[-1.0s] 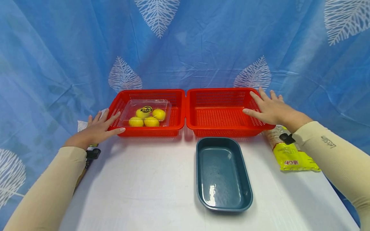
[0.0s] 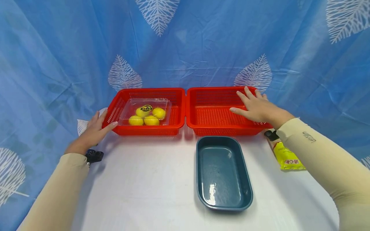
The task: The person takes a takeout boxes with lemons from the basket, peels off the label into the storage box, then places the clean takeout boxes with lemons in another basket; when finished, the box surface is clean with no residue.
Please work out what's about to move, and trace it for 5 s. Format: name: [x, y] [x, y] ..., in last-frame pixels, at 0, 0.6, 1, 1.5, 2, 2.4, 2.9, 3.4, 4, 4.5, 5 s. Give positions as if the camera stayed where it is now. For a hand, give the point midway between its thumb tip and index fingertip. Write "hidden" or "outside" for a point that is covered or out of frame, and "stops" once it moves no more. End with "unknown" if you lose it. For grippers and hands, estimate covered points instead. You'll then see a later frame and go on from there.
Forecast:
clear plastic takeout box with lemons: [146, 113] [146, 113] [146, 113] [146, 113] [146, 113] [146, 113] [146, 113] [146, 113] [144, 112] [144, 107] [145, 105]
round black and gold label sticker: [146, 108] [146, 108] [146, 108] [146, 108] [146, 108] [146, 108] [146, 108] [146, 108] [143, 108] [145, 102] [147, 99]

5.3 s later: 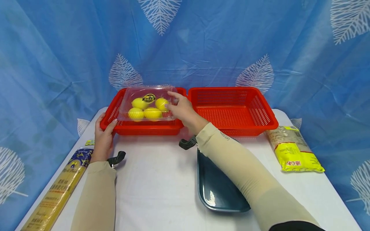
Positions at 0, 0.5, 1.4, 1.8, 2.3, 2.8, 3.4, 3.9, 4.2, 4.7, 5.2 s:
clear plastic takeout box with lemons: [147, 105] [146, 106] [139, 114] [138, 121] [138, 131] [141, 144] [150, 154] [155, 156] [156, 160] [158, 163] [158, 160]
round black and gold label sticker: [149, 98] [148, 100] [142, 105] [140, 113] [140, 122] [142, 134] [150, 143] [154, 148] [155, 153] [156, 156] [157, 152]
right hand: [166, 98] [167, 100] [164, 106] [164, 112] [166, 120] [168, 131] [175, 141] [178, 144] [179, 148] stops

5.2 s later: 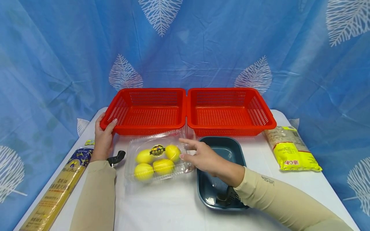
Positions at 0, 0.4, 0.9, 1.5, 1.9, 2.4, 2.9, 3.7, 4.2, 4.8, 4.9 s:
left hand: [110, 116] [110, 117] [110, 117] [107, 118] [106, 124] [121, 139] [128, 150] unknown
right hand: [180, 149] [179, 150] [179, 152] [178, 152] [179, 152] [178, 151] [178, 152] [179, 152] [184, 139] [165, 144] [163, 146]

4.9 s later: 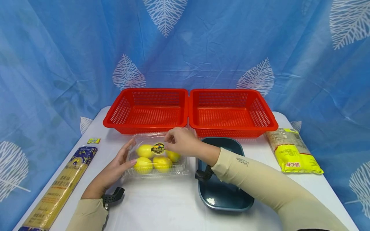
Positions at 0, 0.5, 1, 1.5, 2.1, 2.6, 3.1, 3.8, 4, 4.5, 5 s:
round black and gold label sticker: [159, 149] [159, 148] [158, 149] [158, 149] [158, 149] [159, 152] [161, 157] [195, 158] [207, 162] [220, 170] [220, 172]
right hand: [166, 145] [162, 147] [160, 150] [159, 150] [160, 147] [160, 148] [165, 153] [200, 154] [211, 158] [224, 167] [223, 167]

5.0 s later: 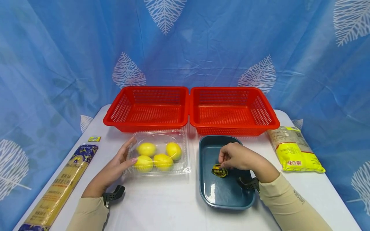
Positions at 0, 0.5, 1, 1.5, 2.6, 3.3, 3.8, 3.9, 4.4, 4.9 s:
clear plastic takeout box with lemons: [160, 154] [160, 154] [160, 154] [160, 154] [160, 154] [158, 154] [153, 155] [152, 156] [152, 152] [165, 135]
right hand: [223, 166] [224, 159] [244, 124] [253, 124] stops

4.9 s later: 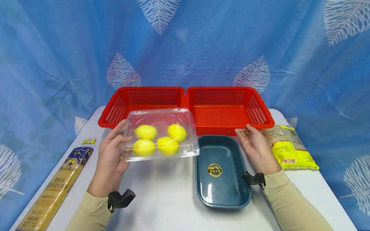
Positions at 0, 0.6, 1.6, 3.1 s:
clear plastic takeout box with lemons: [160, 135] [184, 120] [220, 106] [223, 110]
left hand: [127, 127] [154, 110] [195, 92] [206, 95]

